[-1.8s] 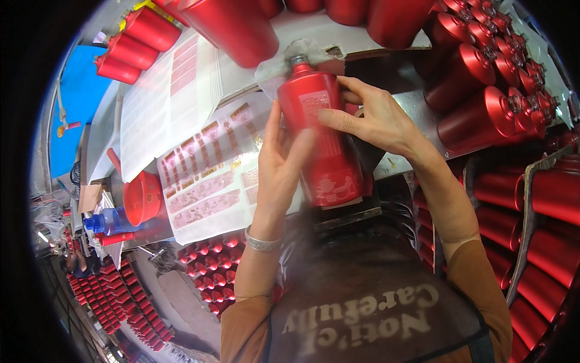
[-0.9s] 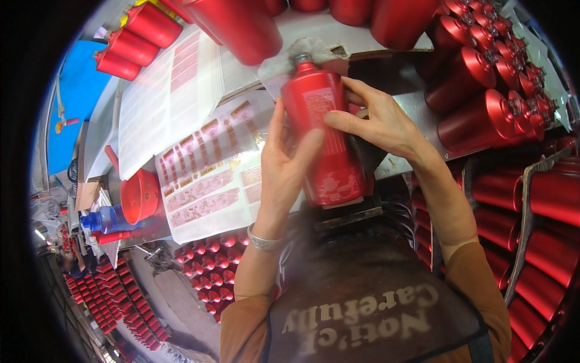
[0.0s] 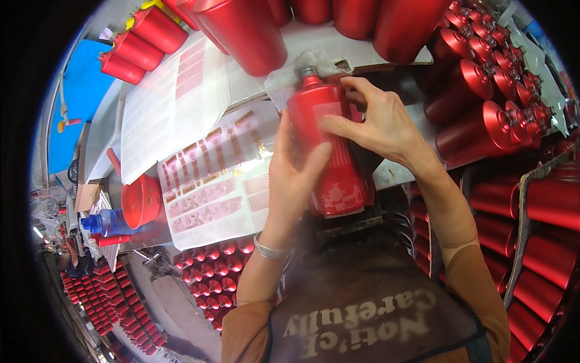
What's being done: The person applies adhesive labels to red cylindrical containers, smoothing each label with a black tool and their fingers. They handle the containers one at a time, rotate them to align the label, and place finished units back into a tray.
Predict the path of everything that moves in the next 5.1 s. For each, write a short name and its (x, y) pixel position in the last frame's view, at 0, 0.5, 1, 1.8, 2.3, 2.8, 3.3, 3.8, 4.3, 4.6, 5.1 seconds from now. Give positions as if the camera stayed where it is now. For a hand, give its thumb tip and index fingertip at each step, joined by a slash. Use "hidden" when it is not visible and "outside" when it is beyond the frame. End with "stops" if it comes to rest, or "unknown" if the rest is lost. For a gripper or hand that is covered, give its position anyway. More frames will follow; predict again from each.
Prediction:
black squeegee card: (373, 162) (377, 152) (367, 154) (376, 174) (371, 177) (371, 179) (373, 156) (372, 133) (373, 108) (373, 88) (323, 122)
left hand: (326, 146)/(290, 113) (316, 127)/(295, 107) (313, 121)/(304, 102) (315, 140)/(299, 112) (316, 136)/(305, 112) (322, 142)/(301, 110) (326, 147)/(299, 111) (337, 152)/(299, 113) (279, 147)/(260, 127) (259, 148)/(252, 130) (281, 79)/(285, 64)
right hand: (324, 122)/(340, 85) (335, 103)/(341, 84) (325, 111)/(337, 89) (340, 135)/(348, 103) (334, 147)/(346, 102) (336, 145)/(347, 103) (335, 108)/(344, 98) (344, 88)/(343, 88) (324, 170)/(304, 165) (355, 91)/(350, 71) (335, 107)/(326, 92)

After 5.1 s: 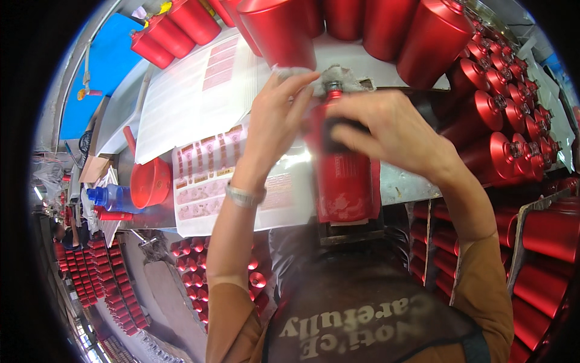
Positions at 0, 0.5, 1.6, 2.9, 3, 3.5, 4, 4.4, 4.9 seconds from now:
red bottle with label: (343, 168) (336, 163) (267, 300) stops
red bottle: hidden hidden hidden hidden hidden (222, 266) (270, 327) (275, 314) (272, 310)
black squeegee card: (343, 134) (395, 75) (332, 75) (338, 110) (344, 111) (337, 107) (318, 98) (321, 93) (316, 109)
left hand: (309, 89)/(314, 75) (342, 77)/(331, 80) (261, 303)/(262, 307) (250, 243)/(246, 242) (254, 242)/(249, 241) (226, 267)/(227, 267) (265, 330)/(267, 333) (275, 315)/(279, 316) (274, 310)/(278, 313)
right hand: (356, 122)/(349, 107) (403, 70)/(401, 56) (338, 59)/(331, 48) (340, 96)/(334, 84) (347, 96)/(341, 85) (340, 92)/(335, 82) (320, 83)/(314, 75) (321, 75)/(315, 66) (312, 94)/(306, 85)

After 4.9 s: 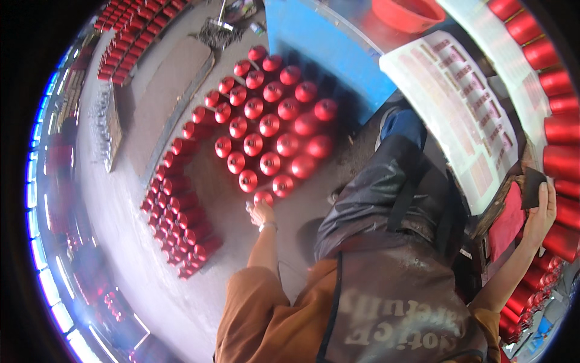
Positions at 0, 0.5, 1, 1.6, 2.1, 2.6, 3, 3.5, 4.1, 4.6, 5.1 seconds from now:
red bottle with gold lettering: hidden outside outside outside (438, 156) (449, 169) (443, 168) (435, 163) (434, 161) (438, 165) (414, 191)
black squeegee card: (534, 188) (526, 189) (530, 192) (529, 198) (475, 246) (480, 259) (477, 256) (474, 254) (467, 243) (467, 243) (469, 259)
left hand: (263, 199)/(260, 205) (250, 79)/(243, 76) outside outside (440, 70)/(435, 87) (463, 86)/(448, 101) (455, 85)/(441, 100) (435, 83)/(429, 99) (445, 90)/(430, 104) (460, 107)/(430, 115) (456, 114)/(442, 128)
right hand: (544, 188)/(545, 179) (536, 189)/(536, 182) (539, 192)/(538, 186) (540, 197)/(536, 187) (494, 221)/(465, 188) (504, 226)/(465, 216) (499, 221)/(460, 207) (494, 222)/(465, 187) (487, 202)/(445, 190) (486, 202)/(448, 190) (476, 237)/(456, 209)

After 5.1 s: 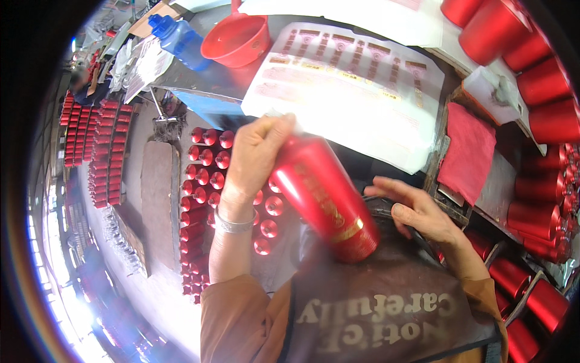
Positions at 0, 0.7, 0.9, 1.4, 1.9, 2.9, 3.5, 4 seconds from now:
red bottle with gold lettering: (322, 195) (343, 204) (343, 206) (342, 208) (277, 153) (291, 159) (289, 162) hidden
black squeegee card: (412, 231) hidden hidden hidden (426, 199) (448, 207) (445, 208) (494, 225)
left hand: (286, 118)/(294, 134) (330, 119)/(313, 143) (331, 121)/(311, 144) (332, 122)/(314, 144) (229, 102)/(232, 118) (291, 160)/(287, 159) (289, 164)/(285, 164) (250, 117)/(250, 120)
right hand: (394, 210)/(378, 185) (350, 163)/(344, 145) (348, 165)/(346, 148) (349, 166)/(347, 150) (399, 143)/(382, 129) (439, 162)/(430, 143) (438, 166)/(429, 147) (509, 193)/(503, 194)

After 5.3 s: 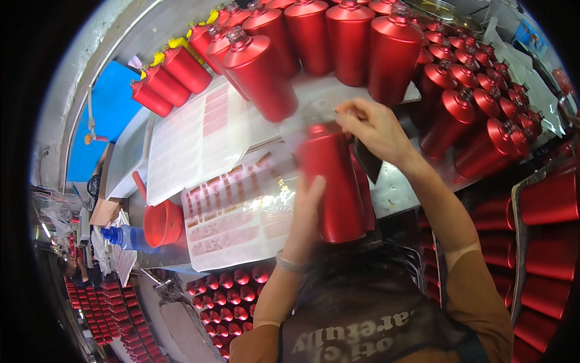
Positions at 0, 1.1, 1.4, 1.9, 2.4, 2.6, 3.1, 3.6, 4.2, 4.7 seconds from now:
black squeegee card: (367, 161) (410, 210) hidden hidden hidden hidden hidden (373, 236) (357, 193) (369, 186)
gold lettering label: (270, 174) (270, 174) (270, 174) (270, 174) hidden hidden hidden (337, 188) (329, 181) (330, 181)
left hand: (316, 173)/(319, 158) (159, 208)/(150, 211) (167, 212)/(165, 215) (226, 221)/(221, 215) (274, 167)/(262, 152) (270, 155)/(263, 152) (254, 176)/(253, 173) (305, 216)/(313, 195) (329, 237)/(325, 219) (339, 206)/(296, 160)
right hand: (341, 119)/(341, 117) (399, 176)/(389, 173) (390, 181)/(383, 177) (395, 184)/(388, 179) (392, 191)/(387, 186) (395, 191)/(390, 186) (393, 197)/(383, 189) (350, 182)/(327, 179) (325, 162)/(320, 148) (333, 146)/(343, 126)

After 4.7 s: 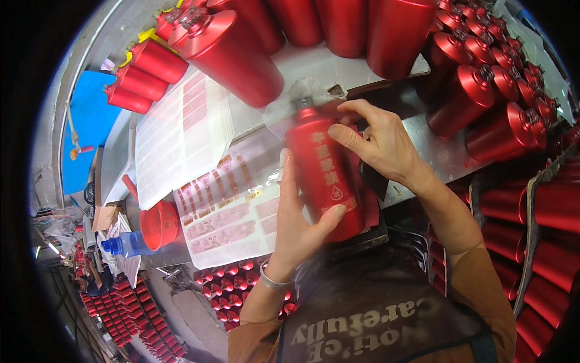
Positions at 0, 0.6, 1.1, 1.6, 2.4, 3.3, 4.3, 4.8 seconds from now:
black squeegee card: (373, 180) (370, 189) (372, 191) (371, 191) (390, 225) (389, 190) (390, 169) (327, 92)
left hand: (339, 205)/(286, 151) (334, 192)/(289, 150) (333, 193)/(287, 148) (331, 189)/(287, 145) (309, 189)/(297, 159) (329, 191)/(296, 148) (335, 192)/(300, 149) (335, 189)/(299, 148)
right hand: (329, 134)/(339, 106) (315, 142)/(338, 113) (324, 148)/(339, 109) (322, 148)/(340, 112) (352, 183)/(354, 149) (345, 143)/(349, 114) (359, 113)/(357, 108) (327, 109)/(314, 89)

